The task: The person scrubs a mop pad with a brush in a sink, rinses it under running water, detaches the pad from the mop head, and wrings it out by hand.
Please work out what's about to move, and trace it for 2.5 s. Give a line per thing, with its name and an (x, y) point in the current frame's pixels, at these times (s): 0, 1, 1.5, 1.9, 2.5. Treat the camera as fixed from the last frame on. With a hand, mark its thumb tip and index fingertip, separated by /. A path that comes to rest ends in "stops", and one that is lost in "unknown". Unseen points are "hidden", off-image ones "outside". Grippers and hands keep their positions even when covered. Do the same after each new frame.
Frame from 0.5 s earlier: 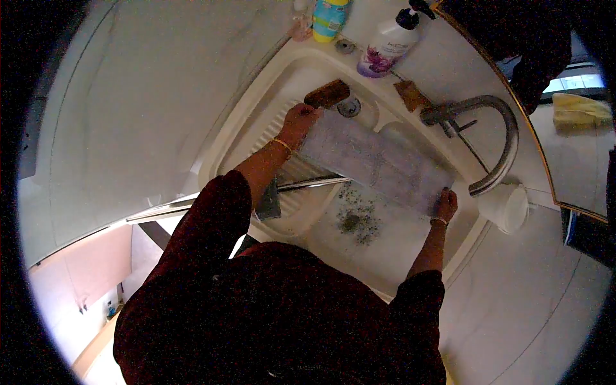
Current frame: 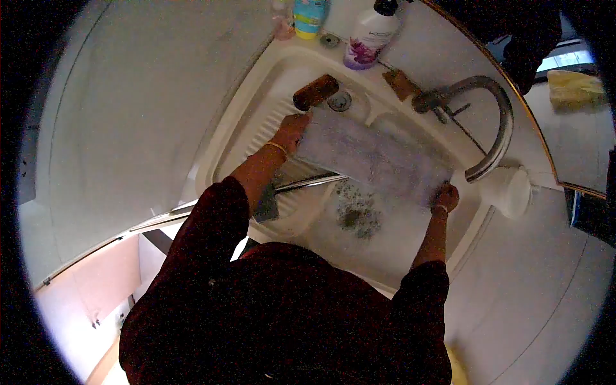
left hand: (313, 125)/(311, 120) (306, 111)/(302, 123) (311, 113)/(307, 115) (304, 112)/(301, 114) (300, 118)/(301, 117)
right hand: (447, 184)/(445, 183) (447, 179)/(452, 175) (348, 155)/(368, 133) (423, 176)/(438, 168) (430, 178)/(437, 168)

